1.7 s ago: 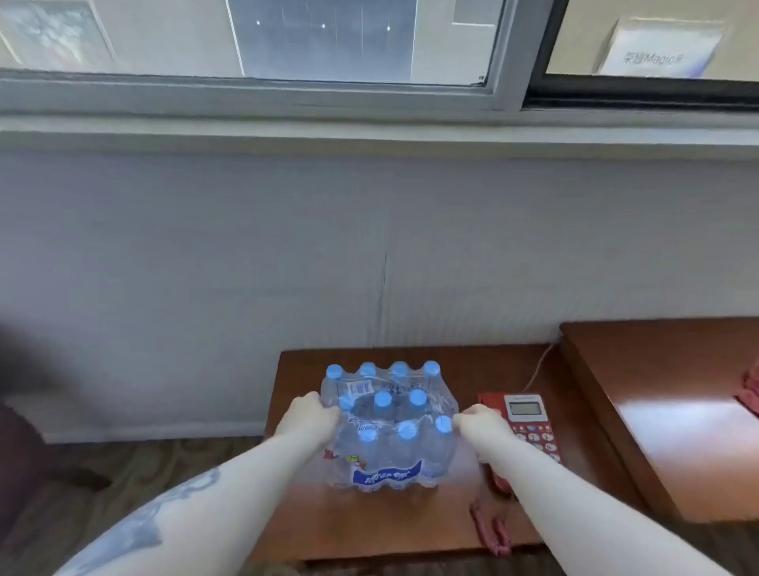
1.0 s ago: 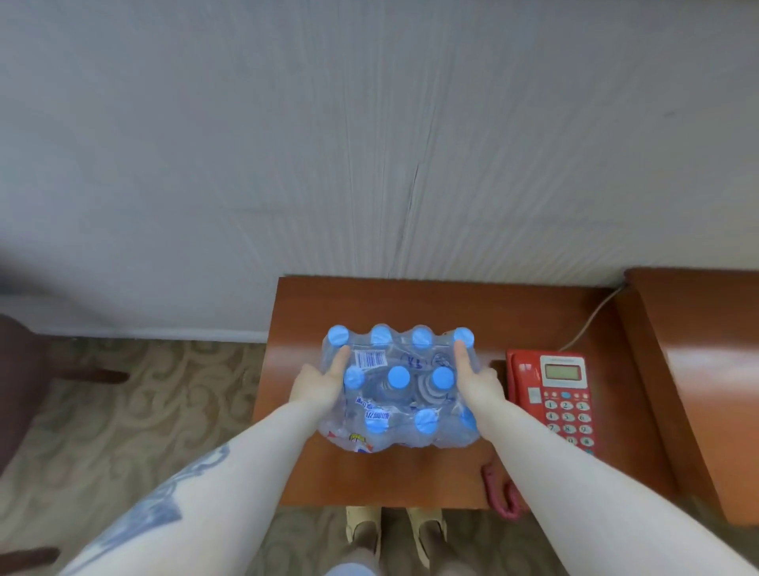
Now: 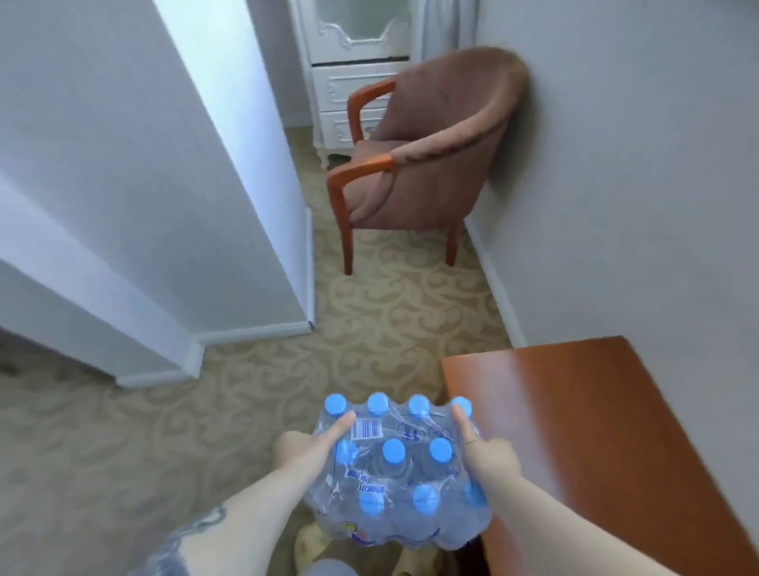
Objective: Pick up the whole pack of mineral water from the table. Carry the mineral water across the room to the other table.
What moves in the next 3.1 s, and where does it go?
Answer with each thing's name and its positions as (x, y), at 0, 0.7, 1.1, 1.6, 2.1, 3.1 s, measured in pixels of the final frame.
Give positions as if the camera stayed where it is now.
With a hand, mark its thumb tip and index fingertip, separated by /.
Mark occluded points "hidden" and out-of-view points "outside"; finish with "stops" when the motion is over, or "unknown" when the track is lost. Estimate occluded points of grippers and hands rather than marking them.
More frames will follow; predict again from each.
shrink-wrapped pack of water bottles: (398, 472) outside outside outside outside outside
water bottle with blue cap: (394, 461) outside outside outside outside outside
water bottle with blue cap: (438, 460) (21, 530) outside outside outside outside
left hand: (355, 412)/(328, 456) outside outside outside outside outside
right hand: (451, 404)/(468, 453) outside/(79, 484) outside outside outside outside

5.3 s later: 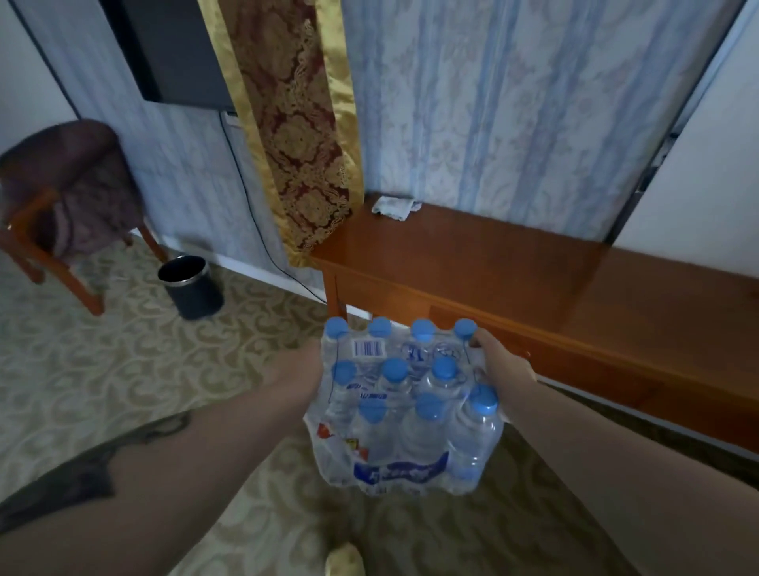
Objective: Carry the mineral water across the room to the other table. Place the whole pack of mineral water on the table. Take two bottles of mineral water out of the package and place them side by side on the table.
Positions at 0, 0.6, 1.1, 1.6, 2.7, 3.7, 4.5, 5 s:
shrink-wrapped pack of water bottles: (403, 406) (404, 242) (398, 202) (399, 195) (400, 204) stops
water bottle with blue cap: (395, 385) (399, 217) (394, 180) (396, 173) hidden (397, 156) (392, 157) (390, 161)
water bottle with blue cap: (441, 382) (431, 218) (420, 180) (417, 175) (418, 171) (415, 159) (410, 147) (415, 102)
left hand: (315, 336)/(315, 356) (341, 182)/(343, 207) (354, 155)/(352, 169) (366, 148)/(360, 165) (406, 150)/(417, 144) (407, 143)/(403, 138) (406, 138)/(394, 140) (403, 144)/(392, 145)
right hand: (467, 337)/(474, 359) (450, 182)/(455, 207) (436, 153)/(441, 172) (434, 151)/(436, 170) (413, 167)/(419, 160) (410, 149)/(423, 142) (406, 130)/(420, 125) (419, 78)/(430, 76)

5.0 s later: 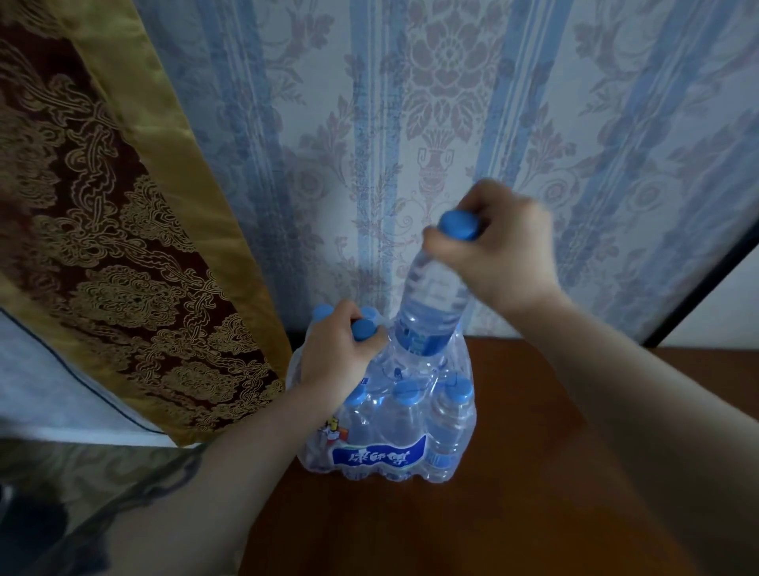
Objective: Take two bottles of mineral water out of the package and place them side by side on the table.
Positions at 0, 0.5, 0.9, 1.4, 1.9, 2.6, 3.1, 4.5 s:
water bottle with blue cap: (366, 371) (401, 309) (500, 269) (656, 363) (679, 336) (622, 307) (615, 305) (614, 306)
water bottle with blue cap: (434, 291) (504, 293) (586, 300) outside outside (673, 316) (651, 308) (640, 310)
left hand: (382, 325)/(359, 329) (429, 249)/(398, 250) (538, 187)/(503, 188) (685, 297)/(658, 294) (697, 286)/(674, 283) (635, 276)/(619, 271) (624, 280)/(610, 276) (628, 297)/(601, 277)
right hand: (429, 233)/(461, 228) (500, 212)/(546, 211) (590, 226)/(636, 232) (752, 320)/outside (749, 297)/outside (662, 288)/(681, 286) (643, 281)/(656, 276) (634, 302)/(649, 284)

